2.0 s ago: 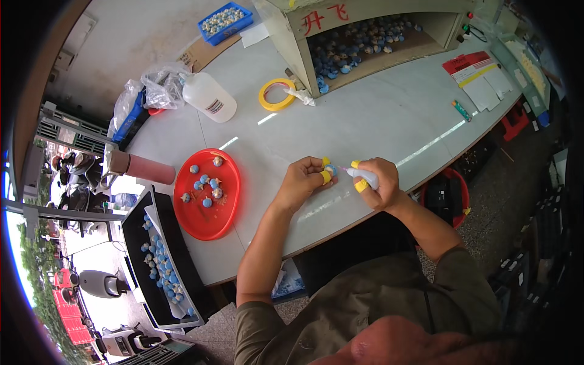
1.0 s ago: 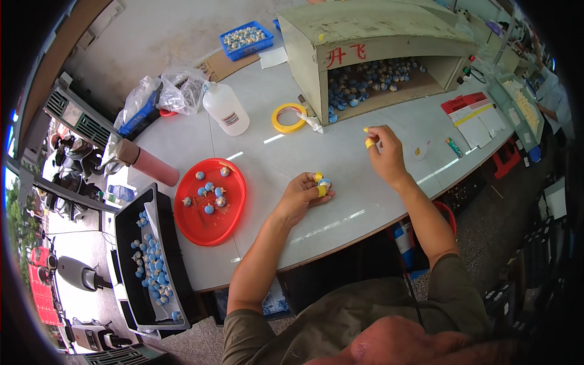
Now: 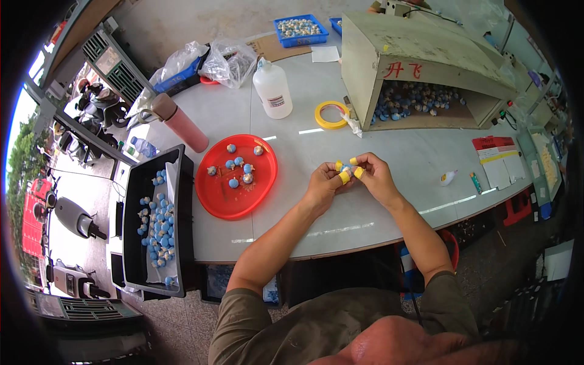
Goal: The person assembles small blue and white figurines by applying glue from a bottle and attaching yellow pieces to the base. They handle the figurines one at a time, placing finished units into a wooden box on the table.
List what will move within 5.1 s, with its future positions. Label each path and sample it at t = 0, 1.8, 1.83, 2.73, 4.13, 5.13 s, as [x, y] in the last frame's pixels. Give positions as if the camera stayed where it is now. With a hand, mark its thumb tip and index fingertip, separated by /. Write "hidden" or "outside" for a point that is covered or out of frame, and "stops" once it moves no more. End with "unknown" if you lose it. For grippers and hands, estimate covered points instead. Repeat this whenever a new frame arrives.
left hand: [348, 171]/[343, 167] [349, 177]/[350, 172] [349, 177]/[350, 172] [346, 176]/[349, 171] [342, 173]/[343, 176] [349, 173]/[349, 178]
right hand: [355, 170]/[353, 163] [366, 178]/[357, 163] [366, 178]/[357, 163] [360, 177]/[357, 161] [349, 169]/[350, 174] [355, 171]/[357, 178]

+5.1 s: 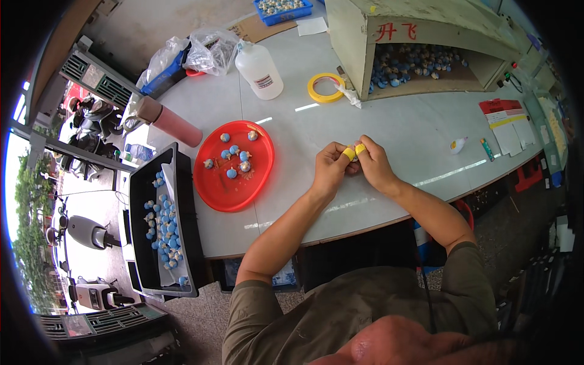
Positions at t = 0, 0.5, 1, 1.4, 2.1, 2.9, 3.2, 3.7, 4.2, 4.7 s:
blue and white figurine: hidden hidden [347, 140] [351, 146] [350, 150] stops
left hand: [351, 148]/[352, 153] [349, 147]/[351, 152] [339, 139]/[340, 140] [346, 147]/[348, 144] [346, 153]/[346, 149] stops
right hand: [358, 146]/[361, 152] [357, 144]/[361, 151] [353, 143]/[351, 139] [356, 148]/[353, 144] [357, 152]/[353, 147] [355, 151]/[351, 144] [355, 151]/[351, 145] [358, 152]/[353, 146] stops

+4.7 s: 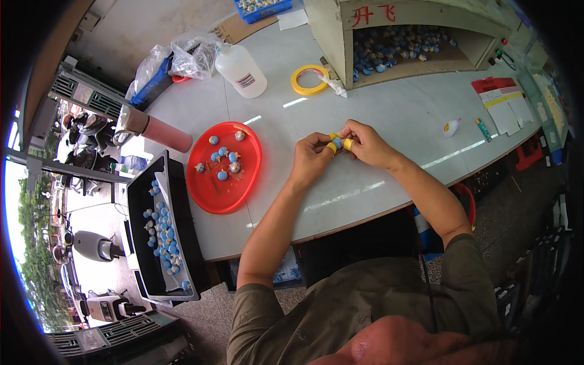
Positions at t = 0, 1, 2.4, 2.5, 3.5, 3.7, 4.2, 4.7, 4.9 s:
small white glue bottle: [451, 128] [451, 128] [451, 128] [451, 128] [373, 127] [368, 138] [376, 160] [373, 161] [371, 164]
blue and white figurine: [338, 143] [336, 139] [237, 145] stops
blue and white figurine: hidden hidden [339, 126] [339, 127] [339, 151] [344, 149] [348, 158] stops
left hand: [332, 145]/[333, 140] [327, 142]/[335, 137] [327, 134]/[330, 132] [331, 137]/[332, 135] [340, 152]/[341, 146] [342, 151]/[344, 143] [349, 163]/[350, 152] [352, 163]/[351, 157] [349, 158]/[348, 153]
right hand: [345, 142]/[342, 140] [340, 140]/[341, 140] [345, 127]/[350, 115] [338, 140]/[341, 128] [373, 137]/[378, 120] [365, 145]/[369, 127] [371, 160]/[372, 151] [367, 161]/[369, 152] [365, 164]/[368, 155]

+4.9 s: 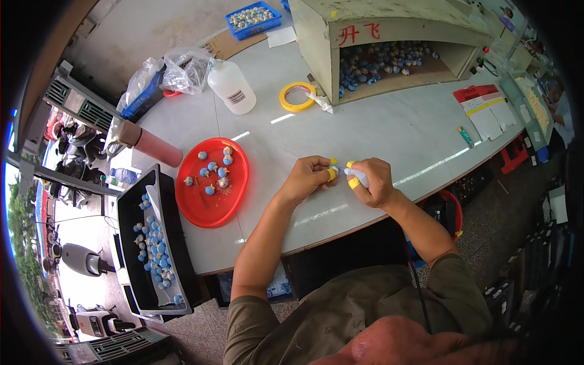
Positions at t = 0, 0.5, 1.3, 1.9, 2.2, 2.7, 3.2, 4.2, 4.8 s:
small white glue bottle: [358, 176] [358, 178] [358, 177] [358, 177] [358, 178] [368, 169] [424, 129] stops
blue and white figurine: [334, 170] [333, 169] [335, 170] [334, 170] [334, 170] [334, 169] [332, 162] [316, 151] [319, 148]
left hand: [336, 171]/[335, 166] [334, 171]/[335, 167] [334, 172]/[335, 168] [334, 173]/[335, 168] [334, 173]/[335, 168] [332, 170]/[334, 165] [332, 165]/[331, 157] [318, 153]/[315, 148] [318, 149]/[316, 146]
right hand: [352, 176]/[355, 167] [351, 179]/[354, 170] [352, 177]/[355, 170] [352, 177]/[355, 169] [352, 178]/[355, 170] [362, 169]/[366, 157] [420, 133]/[425, 124] [346, 97]/[345, 91] [328, 144]/[324, 139]

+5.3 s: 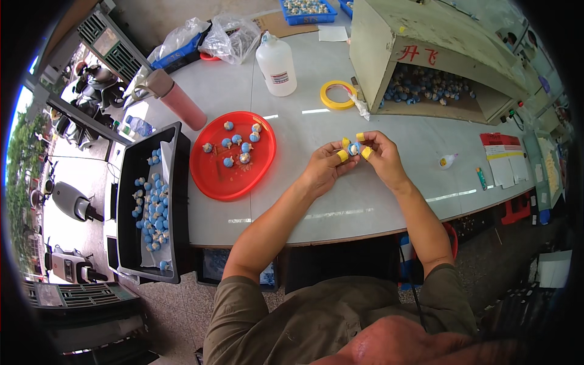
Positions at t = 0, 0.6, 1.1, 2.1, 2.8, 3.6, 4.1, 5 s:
blue and white figurine: [353, 149] [354, 151] [353, 152] hidden hidden hidden hidden [343, 160]
left hand: [347, 150]/[349, 145] [349, 154]/[350, 147] [348, 156]/[351, 149] [340, 151]/[345, 158] [342, 153]/[344, 161] [341, 154]/[345, 161] [340, 154]/[344, 160] [339, 150]/[342, 155]
right hand: [362, 148]/[359, 138] [360, 150]/[360, 138] [359, 151]/[358, 140] [349, 149]/[353, 161] [351, 152]/[351, 159] [351, 153]/[349, 159] [351, 152]/[350, 160] [353, 148]/[355, 150]

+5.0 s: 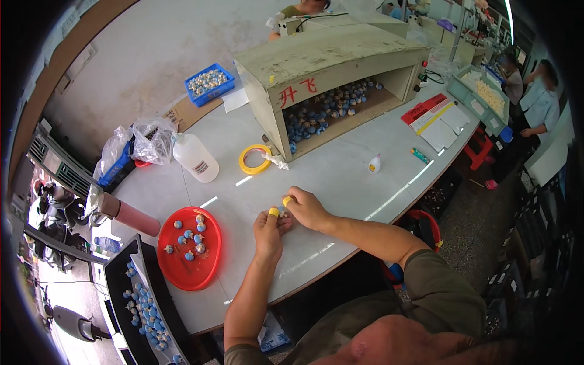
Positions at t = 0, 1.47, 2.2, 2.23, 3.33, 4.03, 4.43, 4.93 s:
left hand: [274, 208]/[279, 211] [283, 212]/[284, 209] [274, 207]/[280, 207] [275, 207]/[280, 207] [278, 209]/[276, 203] [286, 210]/[284, 201] [286, 212]/[283, 203] [279, 206]/[283, 200]
right hand: [285, 200]/[289, 201] [290, 208]/[289, 206] [289, 206]/[287, 207] [289, 205]/[287, 206] [284, 202]/[282, 204] [293, 203]/[294, 203] [294, 206]/[294, 204] [296, 208]/[289, 200]

